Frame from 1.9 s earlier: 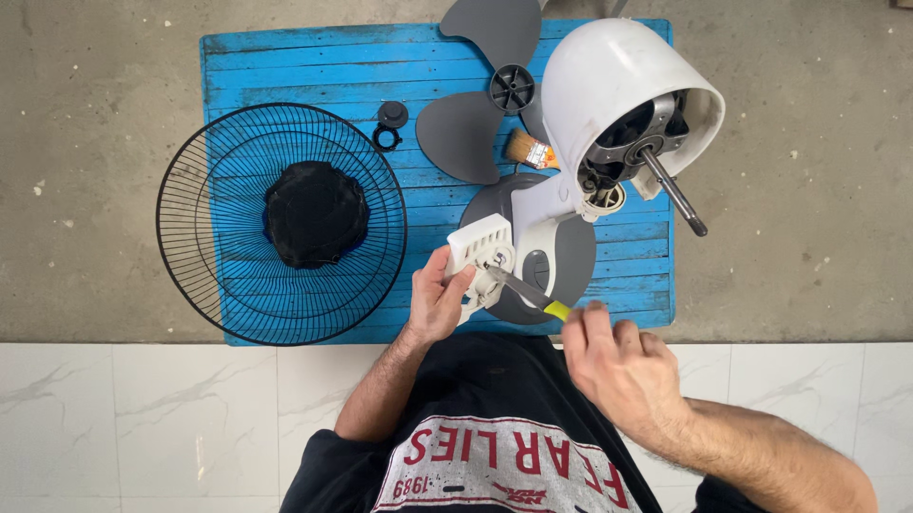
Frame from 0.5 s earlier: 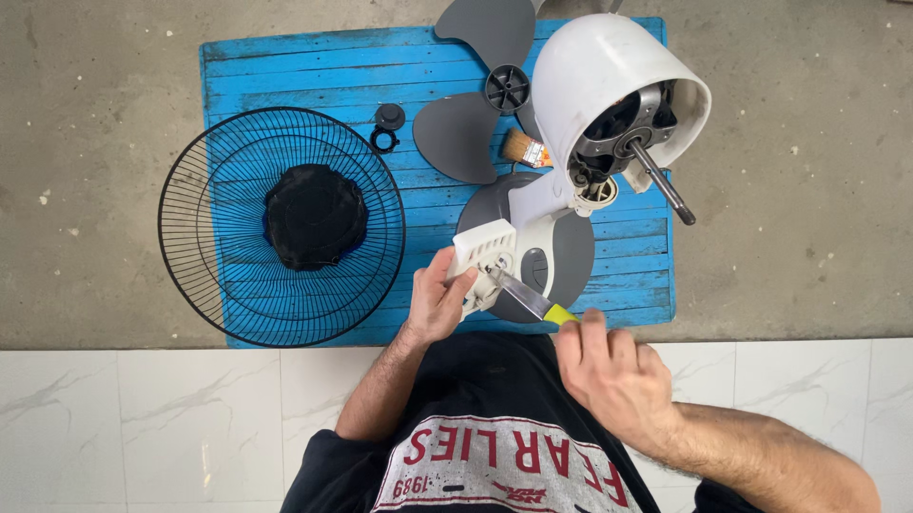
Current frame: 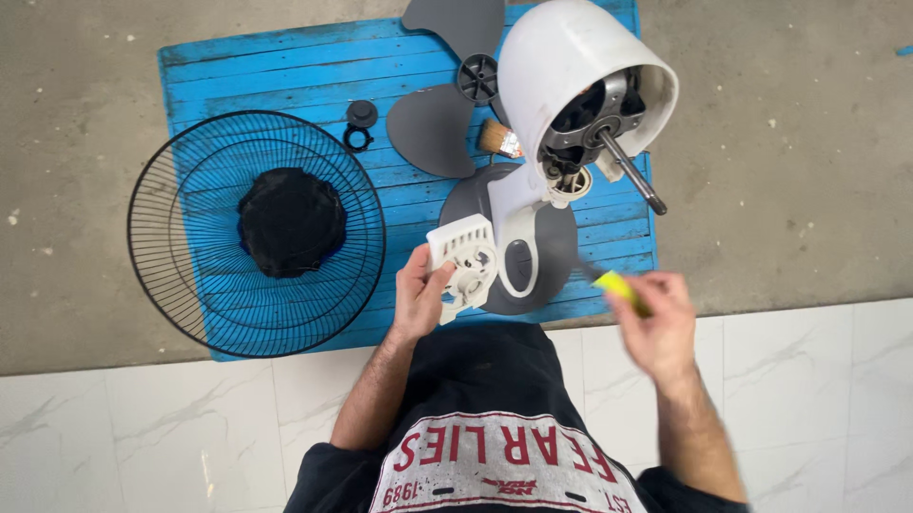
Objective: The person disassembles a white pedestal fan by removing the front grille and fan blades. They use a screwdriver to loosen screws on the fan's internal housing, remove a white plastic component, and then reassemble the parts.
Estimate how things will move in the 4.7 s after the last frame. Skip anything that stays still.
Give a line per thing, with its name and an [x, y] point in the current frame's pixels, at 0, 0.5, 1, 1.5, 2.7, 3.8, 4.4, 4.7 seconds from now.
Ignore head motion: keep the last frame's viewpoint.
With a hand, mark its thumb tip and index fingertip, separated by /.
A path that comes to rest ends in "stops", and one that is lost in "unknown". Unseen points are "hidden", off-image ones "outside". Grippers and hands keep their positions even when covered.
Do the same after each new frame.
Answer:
white plastic motor cover: [464, 264] [479, 260] [452, 262] [418, 254] [400, 204] [367, 227] [368, 218] [396, 226]
knife with yellow-green handle: [605, 279] [592, 248] stops
left hand: [448, 264]/[451, 249] [469, 270]/[466, 253] [456, 285]/[443, 270] [416, 269]/[410, 259] [394, 202]/[390, 194] [339, 219]/[344, 212] [342, 222]/[343, 207] [358, 224]/[362, 207]
right hand: [611, 296]/[625, 279] [581, 250]/[594, 240] [466, 285]/[461, 269] [423, 276]/[435, 271] [415, 197]/[416, 196] [388, 106]/[398, 97] [412, 130]/[410, 130] [449, 225]/[449, 224]

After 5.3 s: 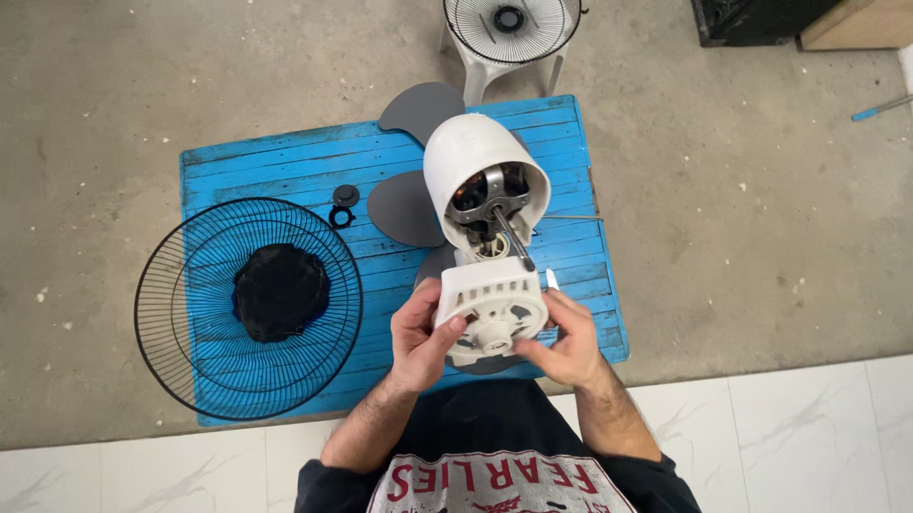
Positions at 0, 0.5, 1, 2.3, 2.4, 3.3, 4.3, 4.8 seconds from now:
white plastic motor cover: [491, 312] [558, 272] [512, 287] [494, 226] [496, 227] [496, 215] [489, 222] [490, 222]
left hand: [458, 319]/[458, 289] [446, 230]/[436, 118] [465, 196]/[487, 163] [468, 241]/[463, 173] [473, 241]/[471, 174] [482, 264]/[456, 169] [475, 240]/[456, 150] [467, 240]/[457, 151]
right hand: [517, 343]/[523, 297] [600, 273]/[576, 258] [552, 280]/[539, 262] [535, 226]/[541, 195] [536, 233]/[543, 199] [520, 249]/[517, 223] [516, 244]/[516, 228] [572, 263]/[564, 240]

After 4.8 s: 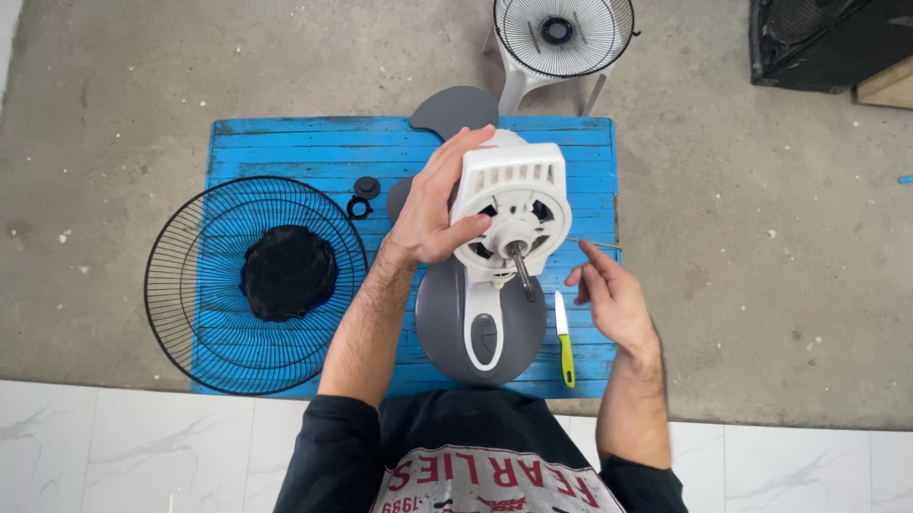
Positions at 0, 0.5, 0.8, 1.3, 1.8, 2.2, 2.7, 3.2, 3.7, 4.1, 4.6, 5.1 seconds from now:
small metal screw: hidden hidden hidden [590, 301] [558, 255] [514, 212] [513, 209] [513, 207] [510, 205] [512, 206] [517, 215] [517, 215]
right hand: [589, 270]/[582, 247] [557, 324]/[548, 298] [586, 288]/[574, 288] [600, 289]/[582, 276] [566, 266]/[567, 255] [532, 223]/[527, 211] [524, 215]/[525, 208] [526, 216]/[531, 206] [524, 211]/[521, 201] [524, 213]/[522, 200] [522, 217]/[538, 170] [519, 208]/[537, 171]

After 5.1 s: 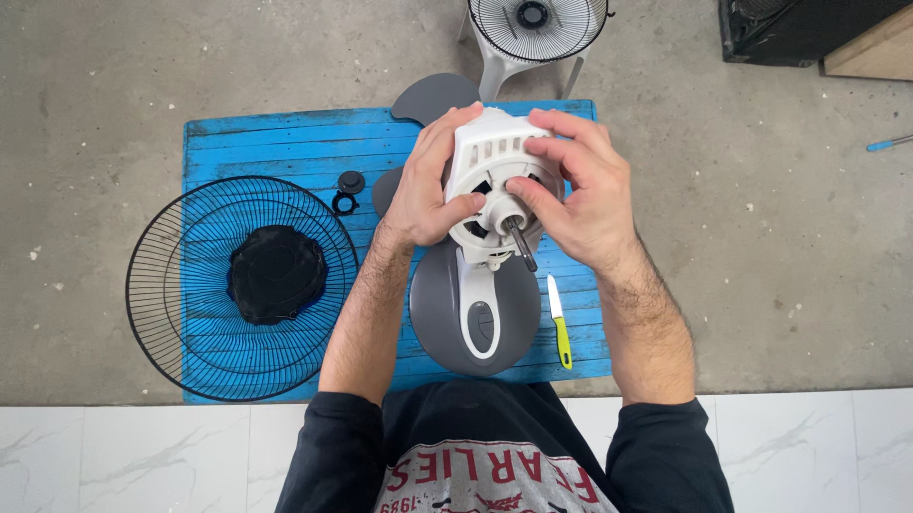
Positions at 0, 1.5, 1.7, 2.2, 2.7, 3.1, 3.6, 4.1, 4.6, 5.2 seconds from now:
knife with yellow-green handle: [559, 322] [568, 324] [599, 311] [646, 306] [553, 263] [536, 263] [497, 264] [486, 262] stops
right hand: [512, 184]/[529, 144] [565, 328]/[582, 329] [596, 319]/[608, 322] [689, 342]/[688, 324] [647, 306]/[616, 284] [639, 313]/[612, 284] [601, 320]/[601, 295] [580, 322]/[614, 311] [590, 332]/[598, 301] [598, 318]/[606, 302]

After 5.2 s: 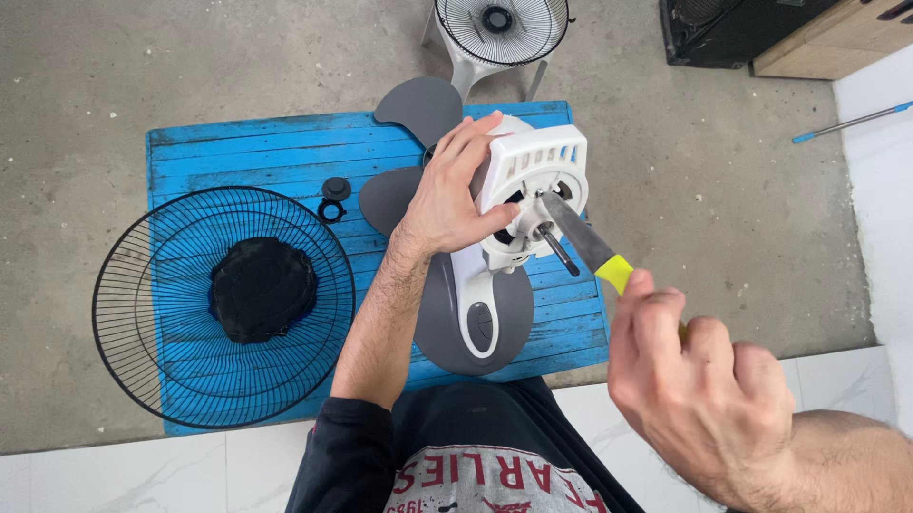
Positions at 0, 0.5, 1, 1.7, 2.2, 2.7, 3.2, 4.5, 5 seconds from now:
small metal screw: [539, 192] [539, 194] [539, 194] [541, 195] [540, 195] [541, 195] [537, 193] [529, 183] [524, 181]
left hand: [510, 213]/[499, 128] [510, 213]/[498, 130] [512, 214]/[500, 130] [512, 215]/[501, 130] [512, 214]/[501, 136] [513, 212]/[499, 146] [512, 213]/[497, 150] [512, 209]/[508, 133] [510, 207]/[505, 135]
right hand: [655, 312]/[661, 297] [648, 316]/[660, 289] [648, 316]/[655, 294] [642, 321]/[650, 295] [644, 313]/[664, 290] [628, 297]/[674, 287] [629, 307]/[662, 279] [634, 340]/[686, 277] [634, 320]/[670, 272]

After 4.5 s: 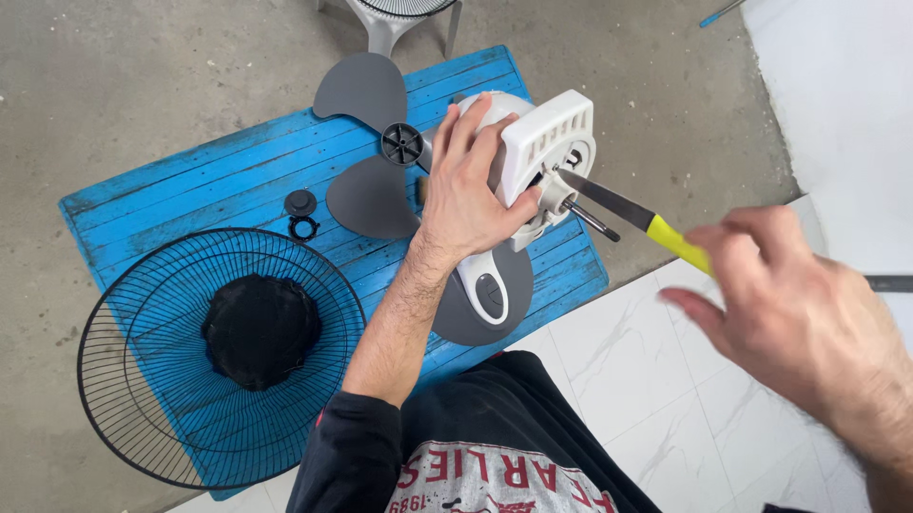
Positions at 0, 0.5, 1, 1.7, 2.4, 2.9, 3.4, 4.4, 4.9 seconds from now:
knife with yellow-green handle: [651, 225] [647, 222] [642, 224] [641, 219] [647, 218] [654, 201] [660, 200] [647, 228] [636, 237]
left hand: [532, 193]/[511, 117] [528, 192]/[508, 119] [527, 197]/[504, 123] [527, 196]/[506, 122] [528, 197]/[506, 125] [527, 195]/[499, 122] [545, 212]/[511, 127] [534, 202]/[506, 147] [535, 198]/[503, 151]
right hand: [689, 294]/[724, 225] [687, 277]/[713, 225] [695, 260]/[717, 221] [690, 249]/[718, 215] [668, 255]/[713, 251] [692, 232]/[716, 198] [714, 217]/[723, 184] [700, 254]/[711, 224] [650, 283]/[682, 243]

